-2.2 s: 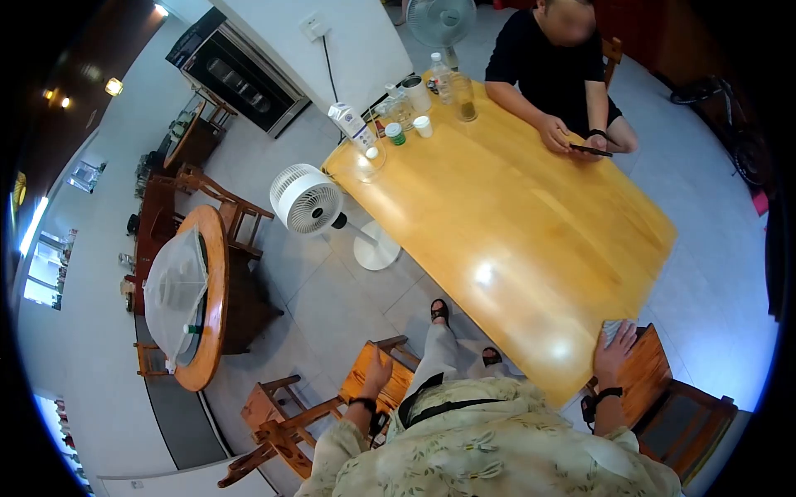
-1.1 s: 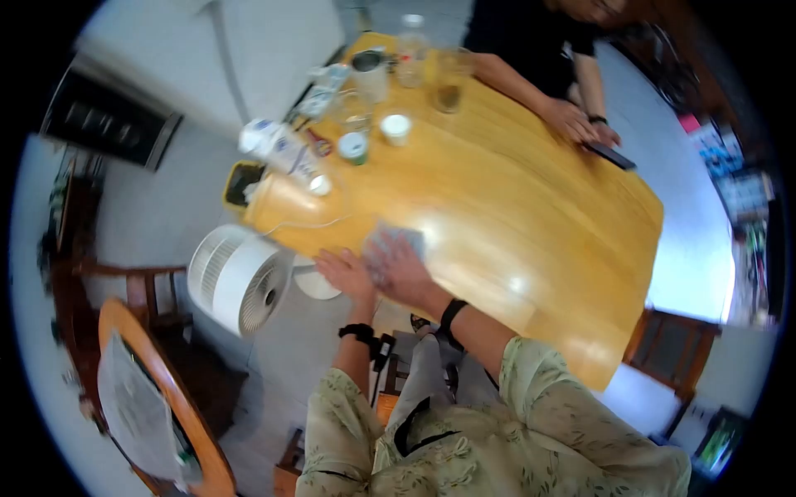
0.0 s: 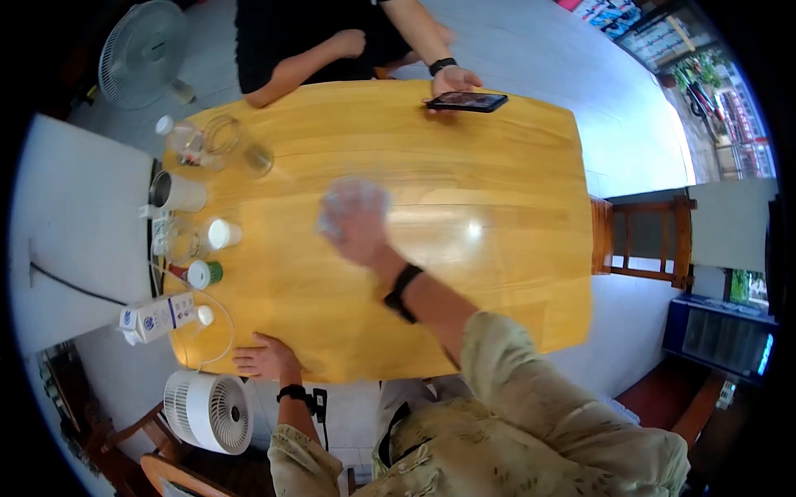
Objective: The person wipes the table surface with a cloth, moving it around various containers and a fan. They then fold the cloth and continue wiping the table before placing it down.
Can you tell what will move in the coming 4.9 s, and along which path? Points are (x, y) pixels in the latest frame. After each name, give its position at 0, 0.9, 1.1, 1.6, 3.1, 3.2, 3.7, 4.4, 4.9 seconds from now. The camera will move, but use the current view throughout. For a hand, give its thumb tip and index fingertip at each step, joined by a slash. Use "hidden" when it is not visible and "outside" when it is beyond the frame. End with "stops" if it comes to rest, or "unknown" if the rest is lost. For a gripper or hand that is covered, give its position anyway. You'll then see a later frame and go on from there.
grey striped cloth: (352, 209) (578, 240) (578, 252) (375, 218) (580, 280) (567, 269) (341, 280) (546, 290) (464, 323)
right hand: (329, 229)/(331, 198) (564, 238)/(584, 224) (562, 251)/(580, 239) (350, 245)/(351, 210) (566, 276)/(584, 269) (550, 264)/(570, 254) (327, 312)/(316, 281) (531, 302)/(548, 281) (453, 350)/(457, 322)

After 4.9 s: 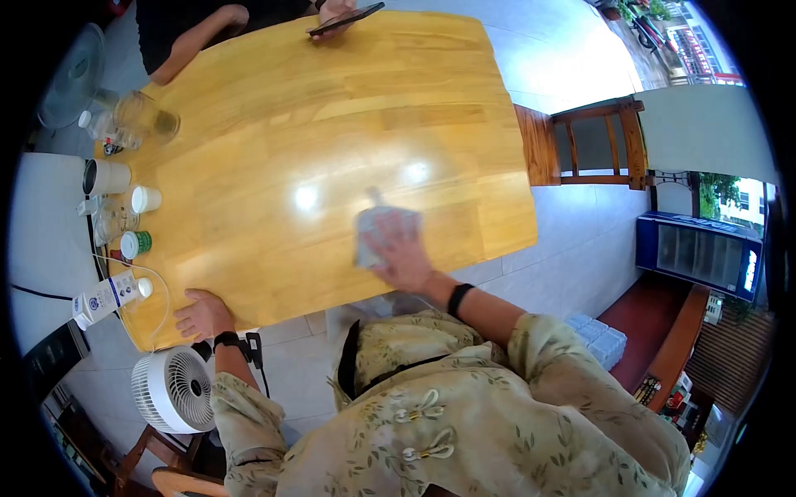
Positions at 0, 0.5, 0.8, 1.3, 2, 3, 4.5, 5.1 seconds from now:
grey striped cloth: (387, 236) (505, 214) (490, 226) (287, 224) (285, 226) (189, 254) (251, 258) (271, 274)
right hand: (375, 263)/(371, 229) (483, 221)/(505, 200) (465, 235)/(486, 212) (279, 254)/(261, 218) unknown

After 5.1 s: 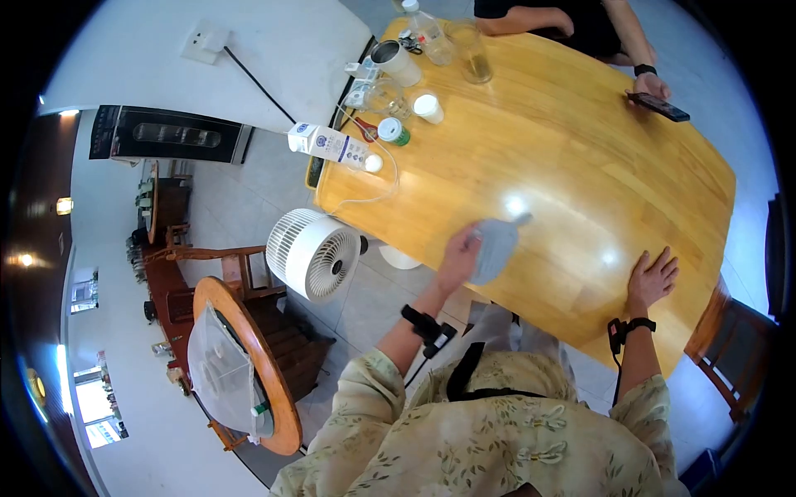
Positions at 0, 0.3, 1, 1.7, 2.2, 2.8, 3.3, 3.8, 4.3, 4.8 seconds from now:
grey striped cloth: (493, 248) (445, 224) (409, 221) (404, 219) (383, 201) (365, 199) (354, 192) (354, 191) (373, 196) (410, 211)
left hand: (473, 233)/(478, 219) (427, 208)/(433, 199) (393, 207)/(388, 192) (427, 218)/(406, 200) (392, 201)/(379, 184) (369, 191)/(349, 186) (357, 178)/(339, 169) (361, 177)/(344, 167) (382, 185)/(365, 171) (425, 202)/(403, 185)

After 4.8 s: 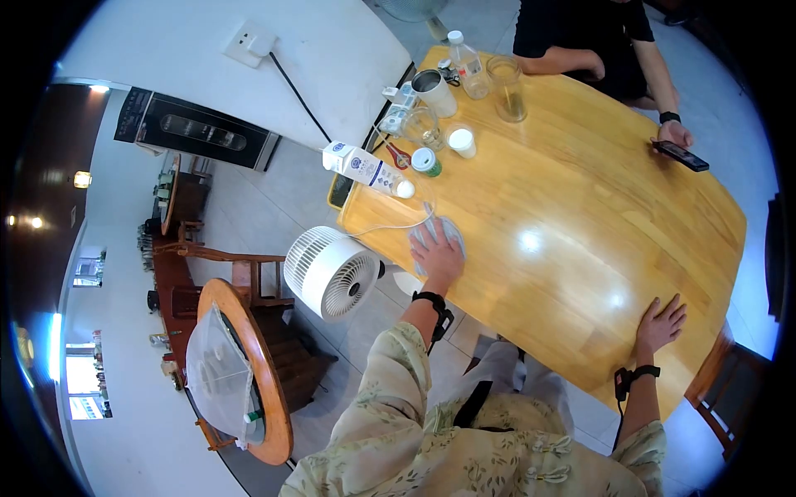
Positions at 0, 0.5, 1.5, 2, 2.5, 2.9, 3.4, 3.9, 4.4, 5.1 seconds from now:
grey striped cloth: (437, 244) (432, 244) (386, 213) (377, 206) (387, 219) (410, 238) (451, 244) (446, 207) (451, 197) (495, 262)
left hand: (453, 237)/(434, 218) (445, 235)/(421, 220) (395, 205)/(379, 192) (384, 195)/(368, 185) (397, 212)/(386, 196) (422, 235)/(412, 213) (467, 241)/(454, 217) (460, 197)/(443, 178) (467, 186)/(450, 168) (516, 272)/(509, 242)

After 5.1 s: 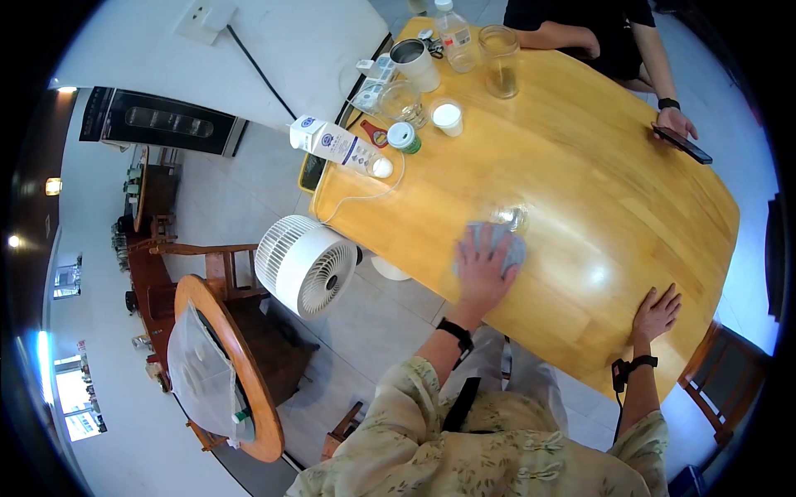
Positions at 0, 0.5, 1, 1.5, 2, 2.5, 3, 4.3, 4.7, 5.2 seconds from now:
grey striped cloth: (489, 250) (364, 211) (423, 225) (566, 275) (419, 248) (550, 232) (517, 263) (534, 212) (556, 188) (566, 325)
left hand: (512, 261)/(504, 228) (383, 204)/(358, 188) (448, 222)/(424, 198) (581, 300)/(591, 269) (443, 252)/(424, 224) (572, 248)/(569, 217) (532, 282)/(535, 247) (552, 234)/(553, 198) (587, 212)/(576, 169) (564, 358)/(588, 332)

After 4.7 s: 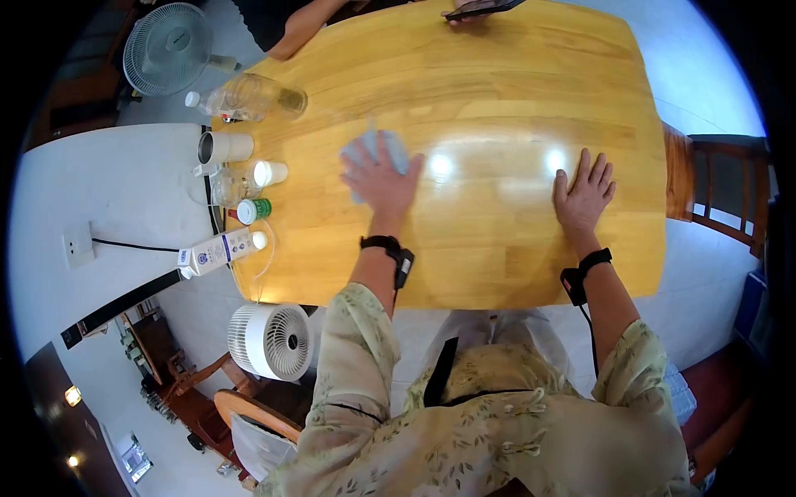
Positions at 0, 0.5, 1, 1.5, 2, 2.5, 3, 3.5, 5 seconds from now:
grey striped cloth: (374, 163) (474, 272) (431, 305) (464, 347) (490, 351) (495, 351) (492, 357) (497, 327) (478, 279)
left hand: (423, 158)/(382, 130) (496, 302)/(502, 266) (431, 321)/(431, 291) (440, 366)/(455, 315) (447, 349)/(490, 315) (449, 344)/(496, 311) (409, 335)/(487, 295) (471, 321)/(473, 279) (335, 287)/(305, 304)
right hand: (563, 169)/(588, 148) (563, 170)/(589, 149) (564, 172)/(589, 150) (523, 269)/(503, 242) (493, 321)/(480, 300) (508, 323)/(499, 312) (524, 400)/(512, 409) (539, 335)/(554, 263) (486, 275)/(482, 237)

